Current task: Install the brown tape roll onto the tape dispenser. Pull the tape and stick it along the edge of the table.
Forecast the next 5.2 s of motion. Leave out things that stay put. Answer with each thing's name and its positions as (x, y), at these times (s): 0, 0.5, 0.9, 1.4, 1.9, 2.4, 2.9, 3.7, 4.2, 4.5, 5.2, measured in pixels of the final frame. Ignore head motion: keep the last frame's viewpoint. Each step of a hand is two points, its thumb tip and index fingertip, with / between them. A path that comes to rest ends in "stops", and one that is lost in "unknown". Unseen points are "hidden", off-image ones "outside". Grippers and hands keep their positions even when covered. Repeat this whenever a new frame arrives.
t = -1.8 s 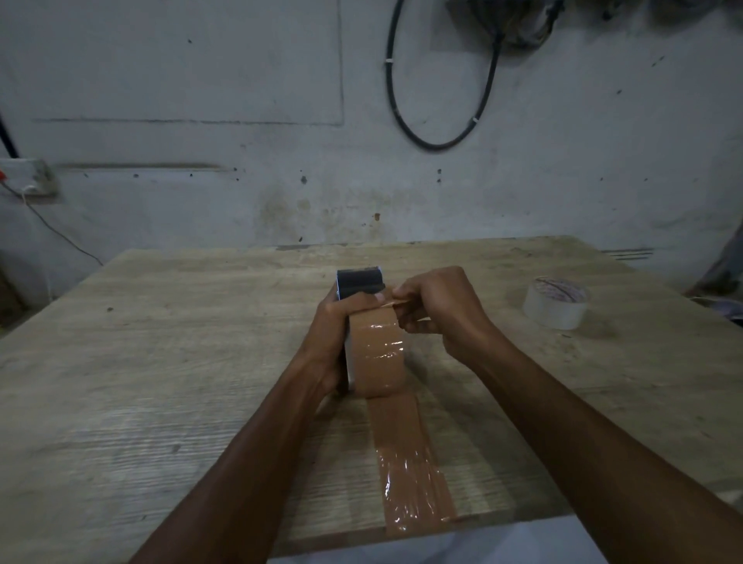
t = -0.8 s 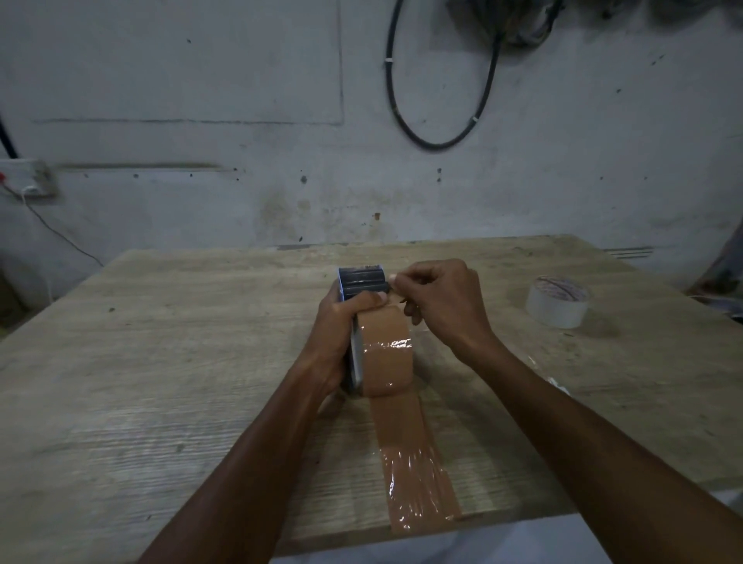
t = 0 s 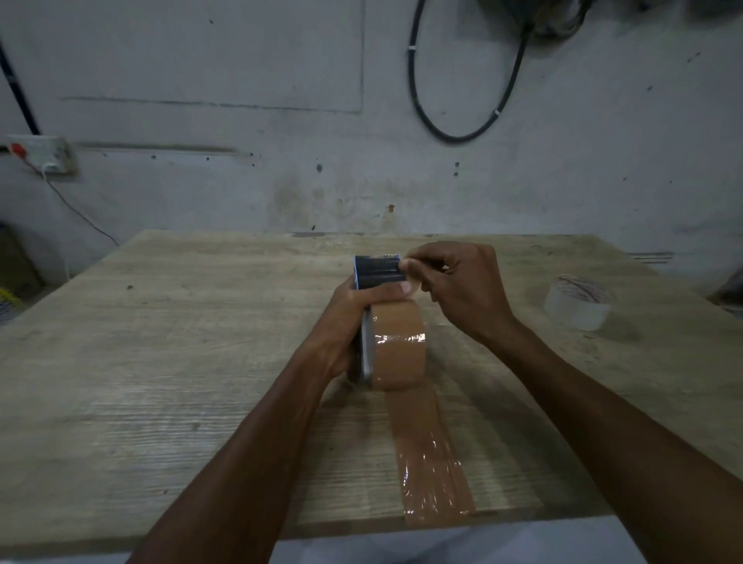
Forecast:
blue tape dispenser: (374, 288) (377, 288) (378, 289) (373, 298) (376, 294) (382, 293) (378, 293) (408, 308) (450, 312) (464, 341) (471, 411)
brown tape roll: (397, 343) (404, 345) (405, 346) (404, 346) (402, 346) (408, 348) (412, 346) (454, 325) (462, 367) (468, 398) (488, 501)
left hand: (409, 292)/(406, 279) (412, 294)/(408, 278) (404, 296)/(402, 280) (402, 290)/(395, 274) (413, 296)/(399, 276) (415, 300)/(407, 280) (419, 277)/(417, 293) (405, 264)/(405, 291) (423, 184)/(418, 232) (457, 241)/(447, 250) (434, 322)/(434, 316)
right hand: (406, 260)/(402, 255) (406, 253)/(402, 252) (396, 243)/(400, 250) (385, 242)/(390, 250) (384, 238)/(388, 240) (391, 232)/(404, 234) (399, 224)/(406, 216) (393, 373)/(407, 341) (442, 325)/(429, 316) (462, 357)/(445, 344) (470, 385)/(451, 407)

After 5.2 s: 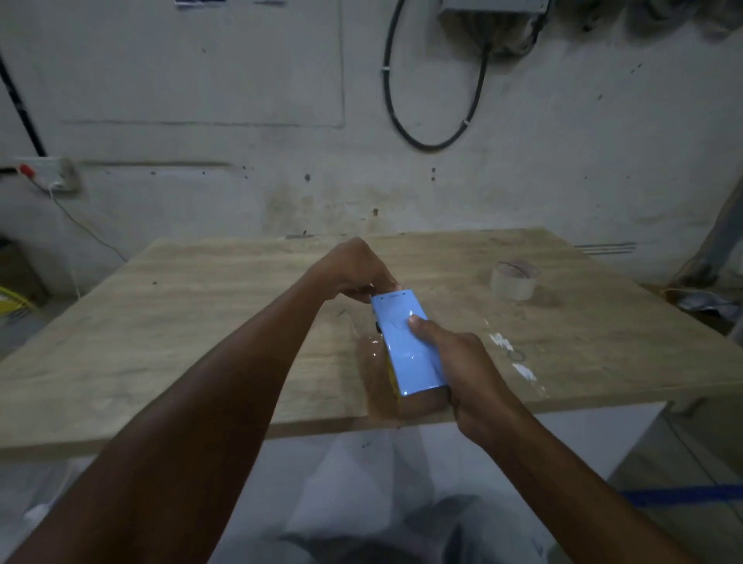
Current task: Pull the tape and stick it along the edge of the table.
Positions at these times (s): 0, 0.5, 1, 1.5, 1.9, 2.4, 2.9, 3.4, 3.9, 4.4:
blue tape dispenser: (407, 342) (399, 378) (397, 364) (398, 361) (394, 358) (391, 359) (392, 376) (399, 414) (408, 428) (411, 453)
brown tape roll: (418, 395) (410, 429) (406, 406) (405, 404) (403, 401) (401, 401) (404, 422) (412, 475) (416, 491) (420, 525)
left hand: (390, 292)/(391, 289) (377, 344)/(378, 338) (378, 342)/(364, 340) (419, 337)/(409, 318) (417, 335)/(415, 310) (417, 338)/(415, 312) (416, 329)/(416, 309) (418, 324)/(417, 312) (433, 344)/(424, 321) (435, 345)/(424, 323)
right hand: (404, 322)/(397, 343) (395, 359)/(387, 371) (396, 347)/(385, 361) (384, 345)/(377, 358) (386, 347)/(376, 370) (380, 344)/(372, 385) (380, 358)/(370, 395) (388, 395)/(384, 425) (390, 402)/(382, 433) (391, 428)/(382, 463)

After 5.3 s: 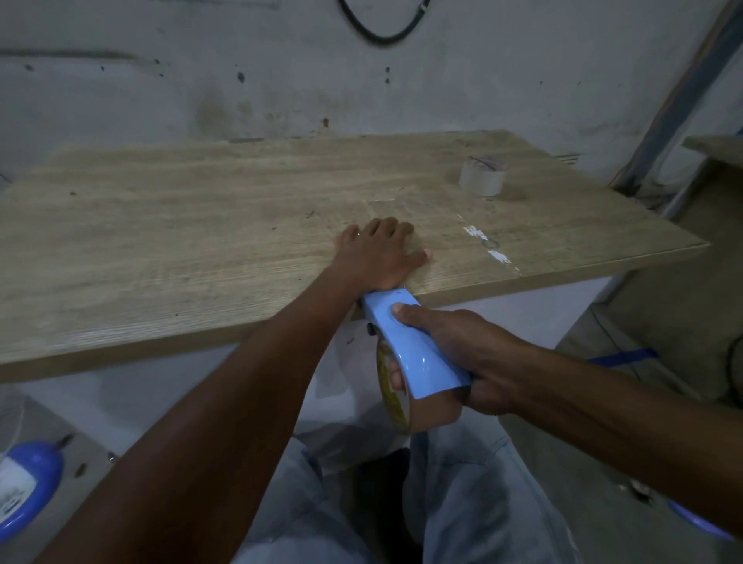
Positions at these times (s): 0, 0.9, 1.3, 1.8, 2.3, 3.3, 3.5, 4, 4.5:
blue tape dispenser: (414, 343) (418, 362) (394, 399) (411, 371) (419, 366) (420, 184) (405, 170) (405, 183) (409, 184)
brown tape roll: (418, 399) (421, 414) (401, 449) (418, 421) (426, 416) (444, 209) (447, 179) (442, 194) (443, 193)
left hand: (426, 250)/(407, 228) (434, 259)/(407, 231) (433, 259)/(406, 234) (432, 258)/(382, 222) (431, 257)/(377, 224) (350, 219)/(330, 206) (352, 215)/(328, 197) stops
right hand: (389, 311)/(387, 347) (392, 326)/(391, 362) (378, 366)/(374, 394) (391, 338)/(390, 371) (395, 330)/(393, 366) (414, 203)/(440, 214) (402, 195)/(418, 198) (406, 203)/(415, 198) (410, 211)/(411, 203)

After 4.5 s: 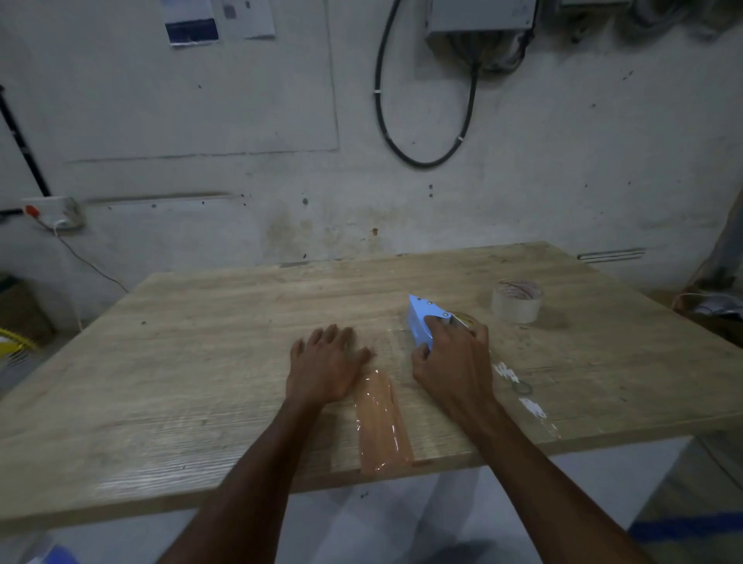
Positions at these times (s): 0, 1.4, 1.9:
left hand: (370, 346)/(350, 326) (365, 352)/(350, 344) (355, 370)/(343, 348)
right hand: (429, 349)/(431, 339) (420, 358)/(420, 334) (428, 396)/(425, 350)

